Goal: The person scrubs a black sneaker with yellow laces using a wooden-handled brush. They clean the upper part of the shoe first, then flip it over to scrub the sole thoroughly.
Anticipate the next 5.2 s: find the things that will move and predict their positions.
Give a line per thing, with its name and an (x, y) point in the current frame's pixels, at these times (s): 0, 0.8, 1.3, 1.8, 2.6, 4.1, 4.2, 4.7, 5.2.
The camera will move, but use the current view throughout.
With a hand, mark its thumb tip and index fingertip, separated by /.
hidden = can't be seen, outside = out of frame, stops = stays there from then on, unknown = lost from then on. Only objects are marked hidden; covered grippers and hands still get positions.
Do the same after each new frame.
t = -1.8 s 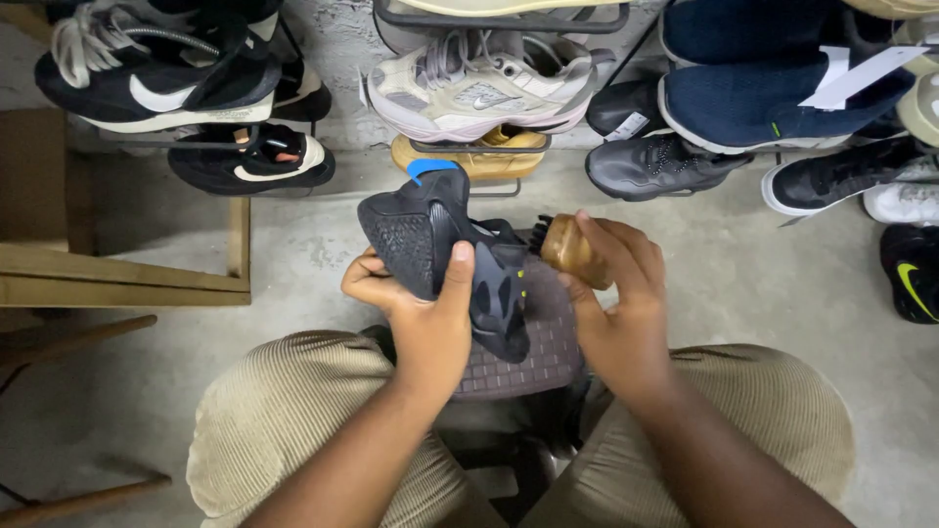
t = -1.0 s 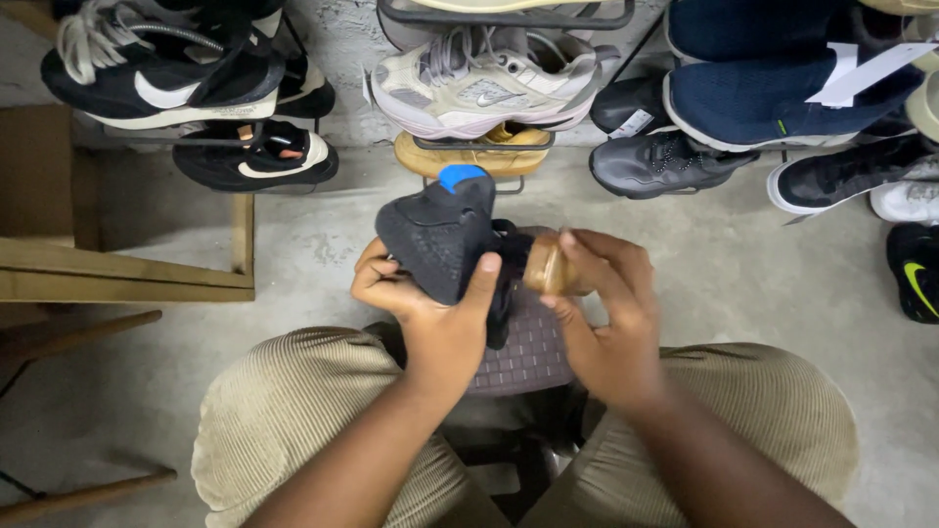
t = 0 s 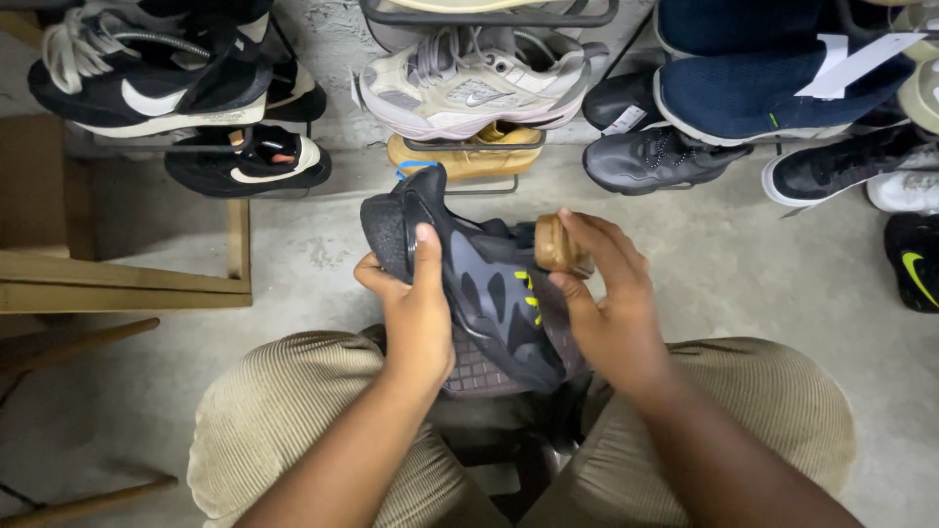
black sneaker with yellow laces: (472, 282) (490, 325) (487, 330) (480, 305) (470, 290) (481, 299) stops
wooden shoe brush: (556, 245) (554, 249) (550, 249) (563, 290) (561, 289) (548, 258) (551, 278) (551, 257) (560, 288)
left hand: (427, 225)/(396, 251) (444, 221)/(522, 249) (447, 229)/(507, 243) (432, 221)/(417, 201) (437, 234)/(428, 234) (436, 234)/(438, 241) (433, 231)/(438, 243) (437, 228)/(441, 228) (423, 212)/(432, 224)
right hand: (553, 270)/(566, 212) (560, 271)/(578, 214) (558, 275)/(573, 215) (556, 305)/(568, 236) (548, 306)/(561, 241) (564, 280)/(578, 229) (564, 300)/(575, 246) (564, 271)/(575, 214) (565, 268)/(566, 227)

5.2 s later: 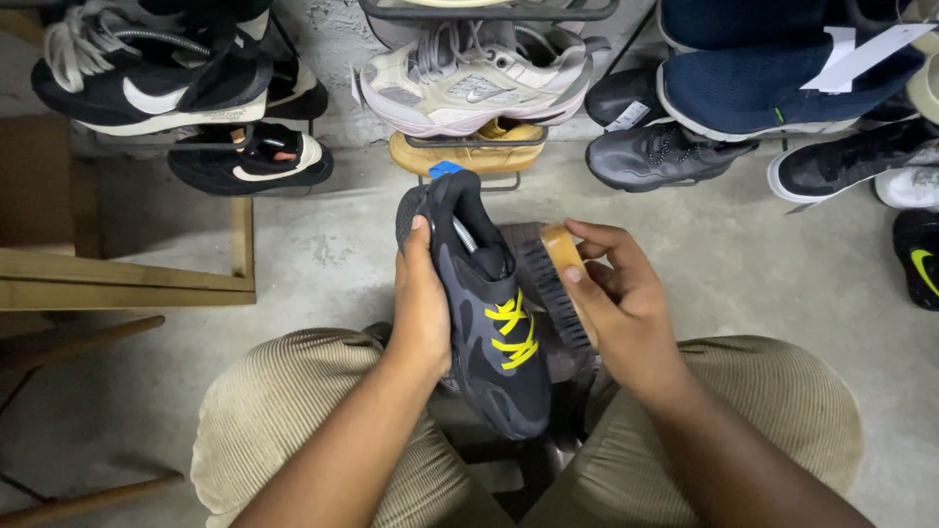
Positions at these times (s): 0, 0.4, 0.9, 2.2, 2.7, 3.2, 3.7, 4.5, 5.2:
black sneaker with yellow laces: (484, 304) (480, 302) (472, 297) (453, 284) (454, 279) (454, 279) (471, 324) (475, 257) (509, 242)
wooden shoe brush: (562, 286) (547, 295) (546, 290) (538, 304) (547, 288) (539, 301) (566, 359) (558, 257) (589, 270)
left hand: (424, 210)/(433, 222) (417, 201)/(449, 208) (405, 204)/(465, 214) (386, 201)/(382, 211) (398, 201)/(363, 236) (386, 200)/(413, 217) (384, 241)/(503, 247) (409, 163)/(467, 154) (445, 153)/(480, 152)
right hand: (567, 266)/(568, 225) (560, 270)/(550, 238) (542, 311)/(546, 255) (516, 324)/(528, 264) (529, 303)/(545, 251) (519, 321)/(533, 259) (542, 386)/(535, 316) (545, 279)/(558, 214) (576, 297)/(583, 230)

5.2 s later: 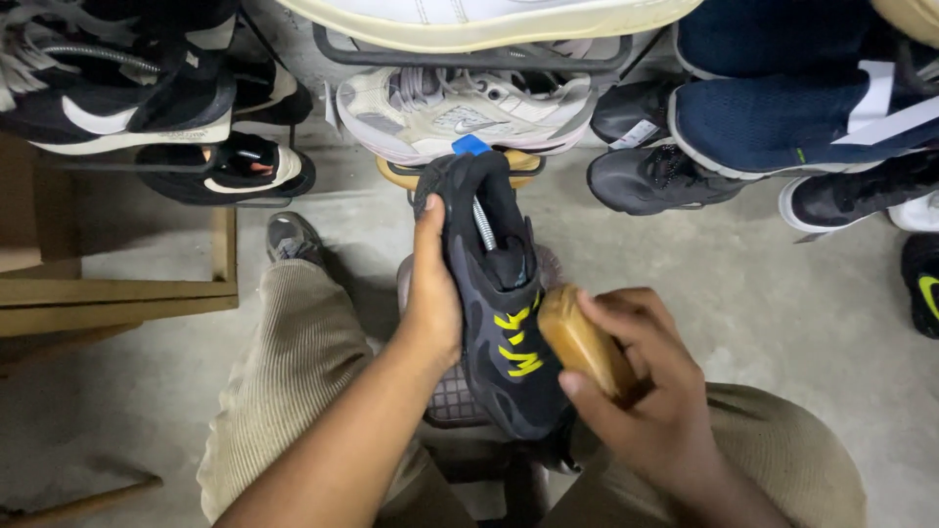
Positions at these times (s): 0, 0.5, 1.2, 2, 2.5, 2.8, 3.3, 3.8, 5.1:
black sneaker with yellow laces: (499, 296) (481, 300) (464, 304) (461, 303) (473, 311) (475, 319) (471, 315) (465, 312) (456, 304)
wooden shoe brush: (584, 345) (573, 327) (553, 340) (544, 354) (566, 336) (569, 340) (570, 349) (561, 361) (553, 349)
left hand: (431, 202)/(472, 191) (405, 220)/(454, 211) (385, 231)/(436, 224) (383, 231)/(447, 225) (395, 226)/(464, 239) (398, 225)/(474, 239) (392, 223)/(474, 246) (388, 226)/(462, 241) (373, 229)/(436, 219)
right hand: (568, 373)/(579, 299) (550, 351)/(571, 284) (529, 362)/(550, 299) (522, 378)/(538, 311) (546, 357)/(563, 290) (548, 364)/(566, 296) (545, 374)/(562, 305) (541, 388)/(550, 316) (530, 374)/(545, 312)

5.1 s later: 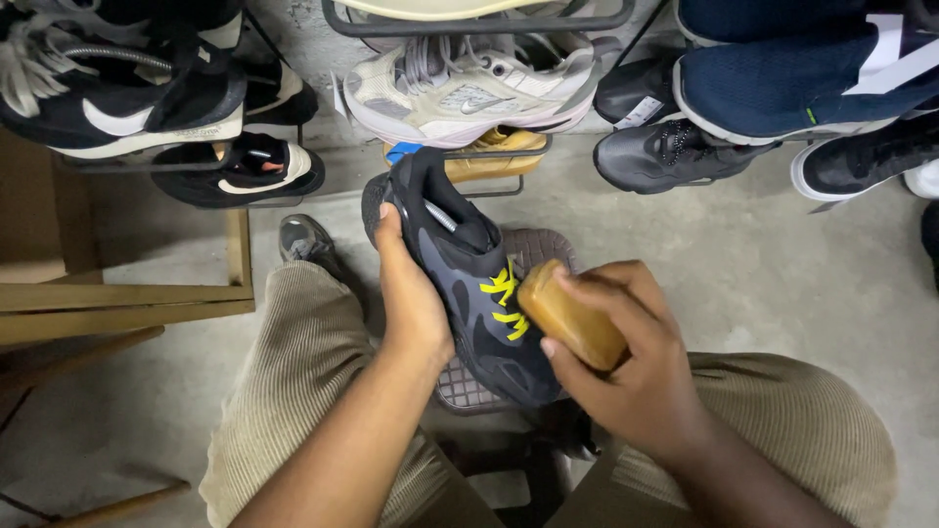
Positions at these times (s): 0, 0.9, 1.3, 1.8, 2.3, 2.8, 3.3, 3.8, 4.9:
wooden shoe brush: (569, 315) (575, 318) (582, 302) (580, 307) (565, 325) (560, 327) (565, 311) (577, 302) (587, 305)
left hand: (385, 210)/(445, 199) (389, 211)/(457, 211) (390, 209)/(451, 211) (376, 212)/(443, 217) (378, 215)/(445, 207) (380, 215)/(435, 203) (376, 222)/(398, 229) (372, 224)/(394, 223) (400, 207)/(472, 221)
right hand: (548, 342)/(559, 278) (553, 345)/(561, 278) (562, 326)/(575, 262) (559, 327)/(571, 263) (543, 348)/(554, 284) (541, 355)/(549, 287) (547, 336)/(558, 271) (557, 322)/(568, 261) (562, 329)/(575, 263)

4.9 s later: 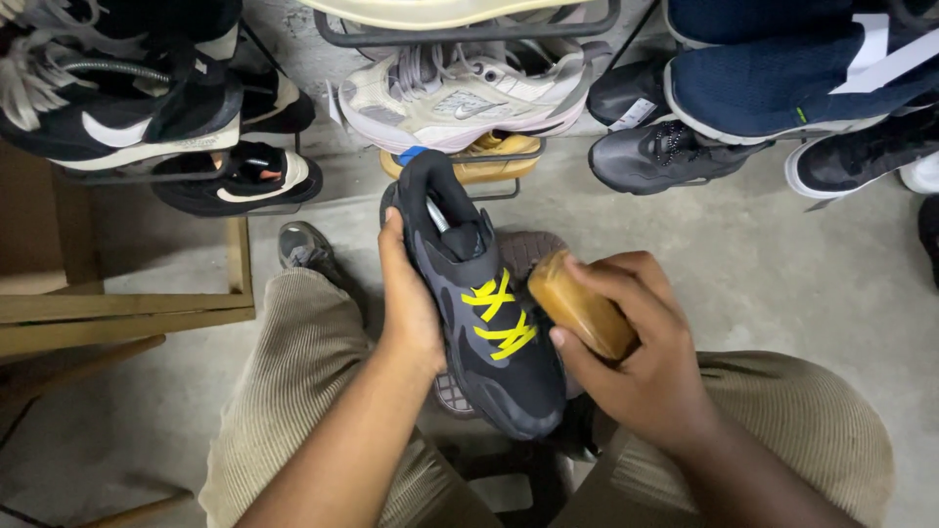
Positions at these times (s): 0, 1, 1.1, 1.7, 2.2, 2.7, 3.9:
black sneaker with yellow laces: (477, 293) (464, 283) (463, 285) (458, 281) (460, 282) (457, 283) (453, 276)
wooden shoe brush: (581, 307) (578, 311) (580, 305) (564, 322) (570, 308) (562, 323) (567, 314)
left hand: (396, 213)/(467, 225) (381, 214)/(447, 219) (381, 210)/(446, 215) (378, 215)/(445, 210) (377, 221)/(441, 209) (374, 216)/(438, 204) (381, 219)/(444, 229)
right hand: (557, 331)/(568, 265) (557, 334)/(565, 273) (561, 327)/(567, 267) (544, 353)/(551, 285) (549, 332)/(559, 270) (544, 351)/(548, 291) (552, 338)/(552, 282)

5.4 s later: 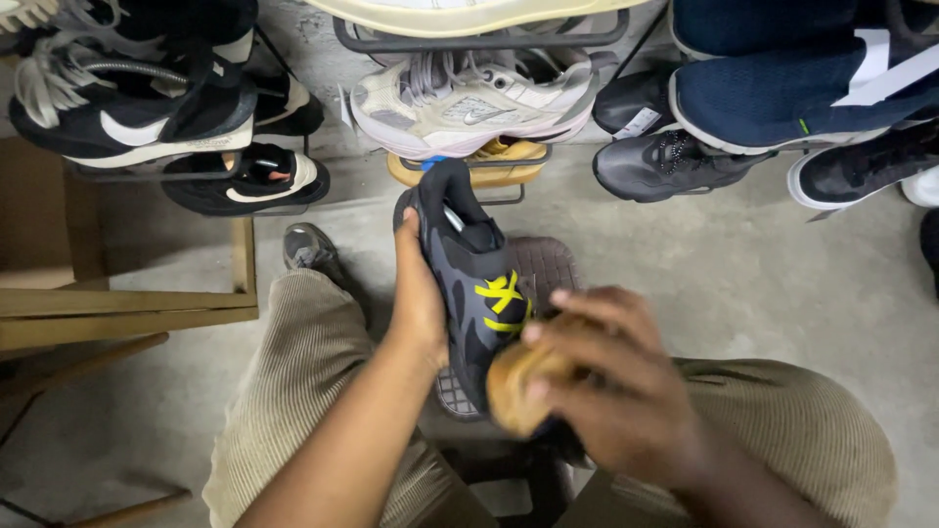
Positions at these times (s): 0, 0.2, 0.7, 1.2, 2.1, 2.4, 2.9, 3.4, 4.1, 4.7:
black sneaker with yellow laces: (472, 285) (471, 282) (481, 295) (479, 294) (486, 299) (484, 288) (491, 303) (497, 308) (491, 298) (490, 297)
wooden shoe brush: (528, 381) (507, 381) (549, 310) (544, 299) (567, 280) (527, 363) (574, 286) (575, 293) (562, 311) (550, 346)
left hand: (410, 213)/(476, 214) (410, 212)/(472, 205) (405, 213)/(473, 217) (405, 212)/(466, 202) (416, 211)/(475, 200) (429, 213)/(474, 195) (429, 205)/(489, 216) (439, 221)/(490, 204) (458, 231)/(466, 202) (450, 222)/(474, 203)
right hand: (543, 393)/(534, 388) (518, 394)/(491, 391) (565, 334)/(571, 282) (562, 321)/(561, 269) (582, 310)/(572, 252) (535, 382)/(506, 382) (581, 304)/(591, 256) (591, 309)/(598, 270) (609, 304)/(569, 285) (568, 366)/(546, 346)

